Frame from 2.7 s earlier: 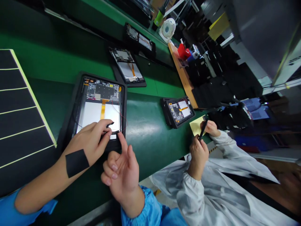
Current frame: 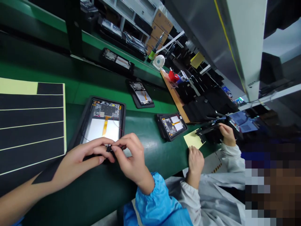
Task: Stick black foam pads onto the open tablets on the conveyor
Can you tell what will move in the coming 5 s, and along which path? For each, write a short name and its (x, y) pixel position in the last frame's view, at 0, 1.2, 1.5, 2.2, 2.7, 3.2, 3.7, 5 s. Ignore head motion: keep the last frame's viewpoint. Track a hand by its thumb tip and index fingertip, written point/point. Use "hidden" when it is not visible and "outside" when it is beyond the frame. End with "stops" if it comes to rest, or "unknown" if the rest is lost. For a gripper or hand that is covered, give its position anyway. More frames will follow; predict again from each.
black foam pad: (110, 148) (141, 130) (137, 130) (122, 139) (130, 136) (130, 136) (133, 136) (128, 138)
right hand: (113, 146)/(109, 150) (141, 131)/(141, 130) (139, 132)/(138, 130) (119, 141)/(122, 140) (133, 132)/(134, 135) (134, 131)/(135, 134) (137, 131)/(137, 134) (129, 133)/(131, 136)

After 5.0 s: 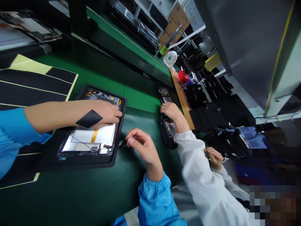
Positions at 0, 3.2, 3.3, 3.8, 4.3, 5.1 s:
black foam pad: (123, 143) (119, 124) (120, 125) (117, 127) (117, 122) (118, 123)
left hand: (113, 120)/(110, 126) (119, 122)/(115, 123) (119, 122)/(114, 123) (117, 120)/(117, 123) (115, 119)/(117, 122) (118, 119)/(116, 120)
right hand: (125, 138)/(127, 140) (118, 124)/(119, 123) (125, 123)/(121, 124) (111, 140)/(111, 139) (118, 126)/(116, 124) (120, 126)/(116, 127)

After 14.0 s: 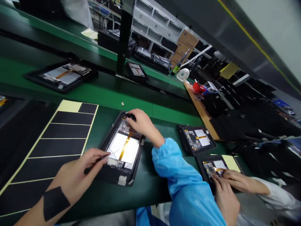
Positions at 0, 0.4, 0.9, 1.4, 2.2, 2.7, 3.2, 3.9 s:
black foam pad: hidden hidden hidden hidden hidden hidden (104, 202) (130, 163)
left hand: (103, 157)/(104, 154) (115, 169)/(120, 165) (115, 173)/(123, 167) (111, 171)/(122, 166) (121, 174)/(127, 168) unknown
right hand: (125, 122)/(126, 119) (117, 169)/(118, 167) (130, 171)/(129, 165) (131, 174)/(127, 168) (134, 169)/(130, 161) (101, 194)/(98, 193) (110, 193)/(111, 198) (138, 177)/(133, 161)

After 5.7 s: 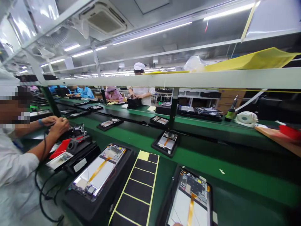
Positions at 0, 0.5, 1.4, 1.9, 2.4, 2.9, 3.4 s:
open tablet in taped black tray: (190, 206) (190, 206) (190, 213) (185, 217) stops

